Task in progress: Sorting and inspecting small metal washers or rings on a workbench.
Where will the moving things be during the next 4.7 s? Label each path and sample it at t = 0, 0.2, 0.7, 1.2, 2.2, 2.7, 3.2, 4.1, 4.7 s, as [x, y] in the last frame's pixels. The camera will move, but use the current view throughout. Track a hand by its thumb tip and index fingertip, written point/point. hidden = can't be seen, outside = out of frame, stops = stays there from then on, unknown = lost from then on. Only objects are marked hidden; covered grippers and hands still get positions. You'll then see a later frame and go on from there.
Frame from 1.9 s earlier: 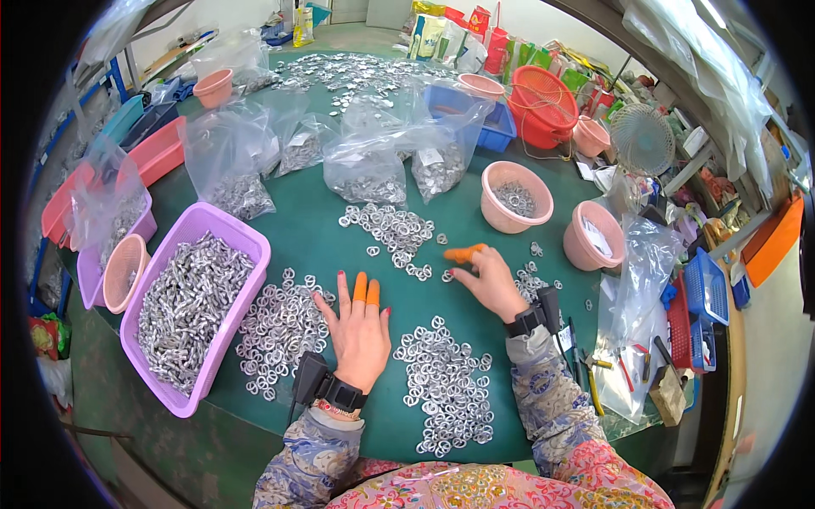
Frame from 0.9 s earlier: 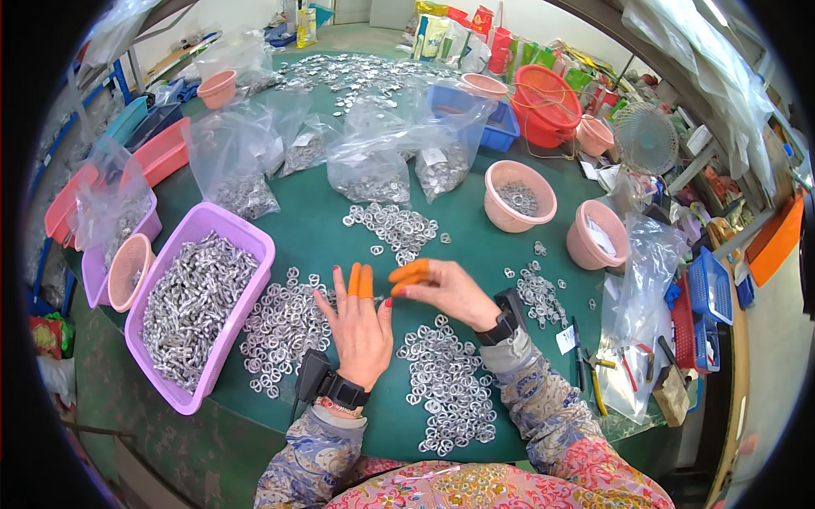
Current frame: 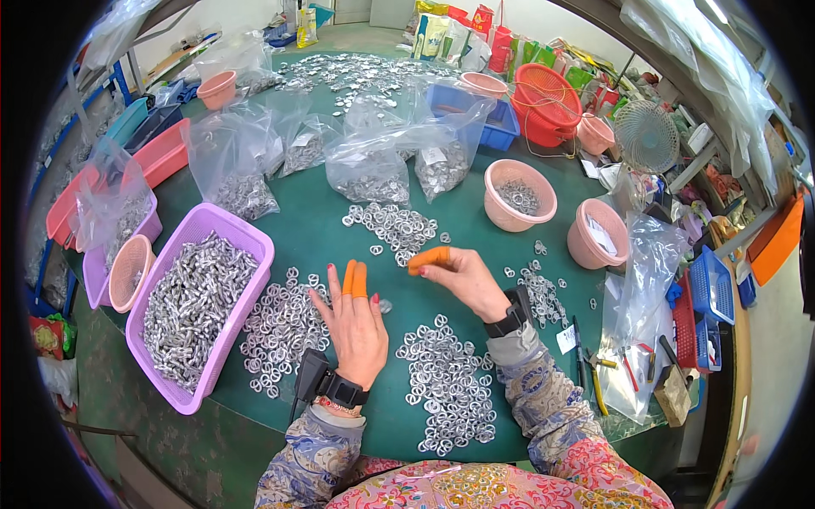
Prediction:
small silver metal ring: hidden [425, 271] [432, 284] [444, 279] hidden hidden hidden hidden hidden
left hand: [373, 301]/[365, 276] [382, 306]/[371, 286] [379, 310]/[370, 286] [377, 311]/[368, 286] [384, 308]/[381, 288] [381, 304]/[374, 286] [380, 309]/[380, 287] [378, 310]/[378, 287] [375, 310]/[370, 285]
right hand: [423, 271]/[415, 264] [432, 271]/[431, 256] [453, 284]/[450, 272] [447, 291]/[447, 274] [413, 273]/[415, 256] [404, 280]/[401, 268] [433, 286]/[431, 270] [440, 283]/[437, 270] [436, 290]/[437, 274]

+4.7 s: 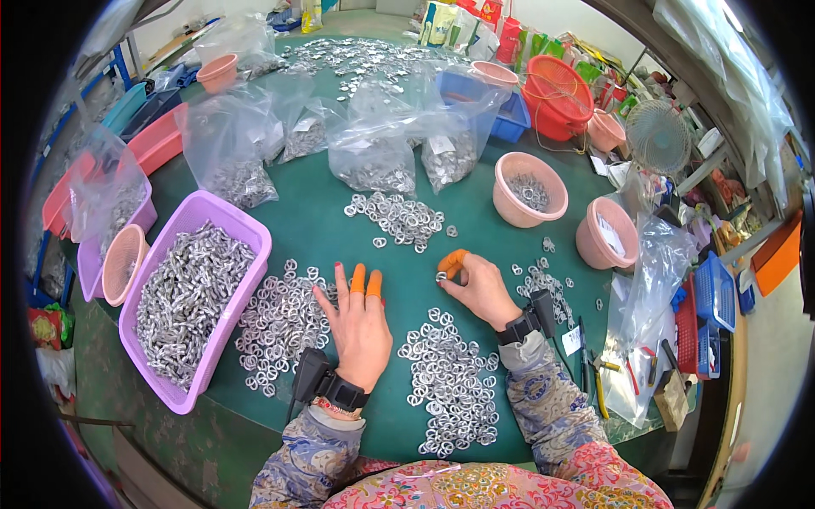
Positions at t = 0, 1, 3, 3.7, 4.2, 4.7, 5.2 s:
right hand: [441, 284]/[442, 267] [462, 273]/[461, 255] [451, 262]/[445, 261] [431, 263]/[424, 249] [446, 280]/[442, 268] [404, 272]/[387, 258] [460, 267]/[457, 250]

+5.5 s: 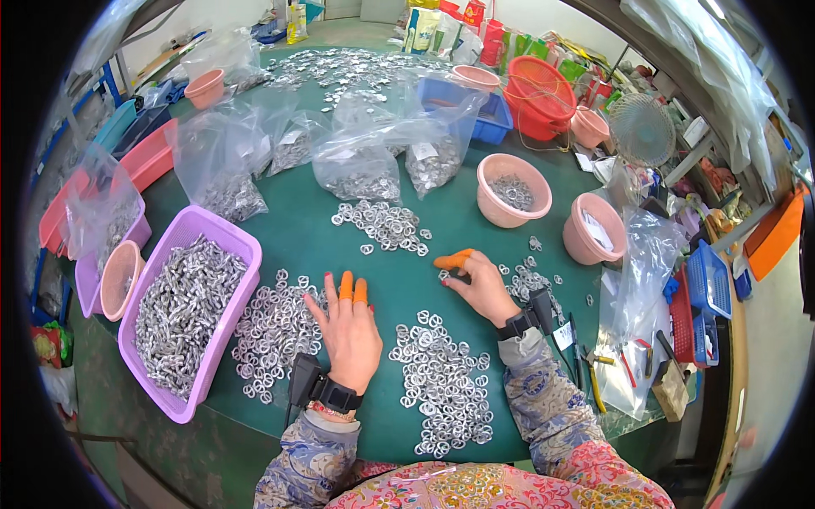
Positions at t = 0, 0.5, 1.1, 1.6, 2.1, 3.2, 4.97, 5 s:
small silver metal ring: [367, 248] [367, 248] [367, 248] [368, 253] [432, 291] hidden hidden hidden
right hand: [448, 282]/[442, 267] [447, 290]/[445, 274] [444, 297]/[438, 279] [378, 263]/[375, 250] [446, 292]/[439, 276] [424, 257]/[428, 243] [445, 269]/[438, 262] [445, 270]/[437, 262]

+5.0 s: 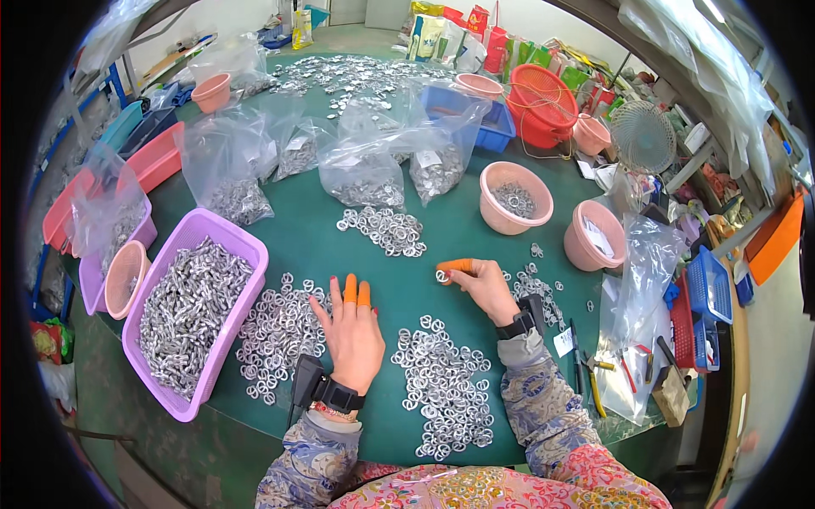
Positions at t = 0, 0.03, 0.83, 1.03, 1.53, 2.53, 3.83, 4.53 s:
small silver metal ring: hidden hidden [417, 256] [434, 275] [434, 277] hidden hidden hidden
small silver metal ring: hidden hidden hidden [411, 279] [411, 279] [411, 279] [411, 279] [366, 292]
right hand: [449, 274]/[441, 267] [448, 275]/[441, 267] [428, 263]/[425, 246] [444, 277]/[435, 262] [442, 287]/[439, 270] [398, 277]/[402, 257] [430, 280]/[431, 265] [393, 281]/[388, 261]

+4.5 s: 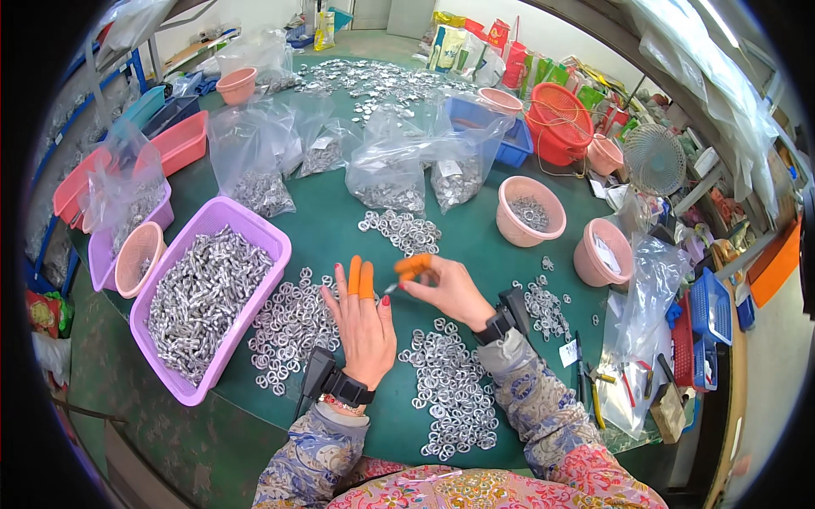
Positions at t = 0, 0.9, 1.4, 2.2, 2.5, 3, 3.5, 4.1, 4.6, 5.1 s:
small silver metal ring: hidden [471, 282] [468, 287] [462, 301] [459, 298] hidden hidden hidden hidden hidden
small silver metal ring: hidden hidden hidden hidden hidden hidden hidden hidden [442, 277] [453, 265]
left hand: [386, 299]/[372, 273] [384, 322]/[398, 293] [391, 319]/[404, 298] [392, 318]/[404, 297] [393, 314]/[402, 293] [397, 306]/[398, 280] [397, 310]/[397, 285] [388, 305]/[363, 268] [395, 306]/[376, 269] [396, 306]/[379, 271]
right hand: [410, 283]/[407, 264] [473, 287]/[473, 269] [471, 287]/[469, 282] [469, 298]/[462, 293] [463, 297]/[458, 291] [460, 271]/[456, 257] [461, 296]/[461, 277] [430, 271]/[434, 261] [445, 281]/[447, 275] [456, 270]/[455, 264]

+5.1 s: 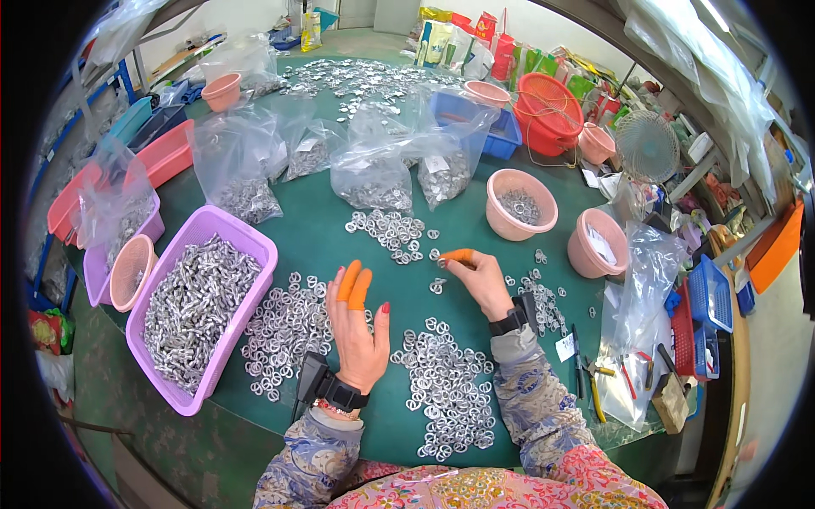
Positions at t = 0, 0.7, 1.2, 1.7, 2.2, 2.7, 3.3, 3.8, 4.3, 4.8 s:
small silver metal ring: [442, 262] [388, 290] hidden hidden hidden hidden hidden hidden hidden hidden
small silver metal ring: [434, 253] [434, 253] [434, 253] [434, 253] [434, 253] [434, 253] [434, 253] [434, 253] [437, 284] [442, 303]
right hand: [446, 267]/[445, 261] [413, 280]/[403, 268] [449, 279]/[448, 272] [454, 274]/[452, 274] [446, 293]/[442, 276] [449, 282]/[446, 278] [447, 264]/[451, 249] [447, 272]/[448, 267] [446, 292]/[442, 274] [446, 299]/[439, 286]

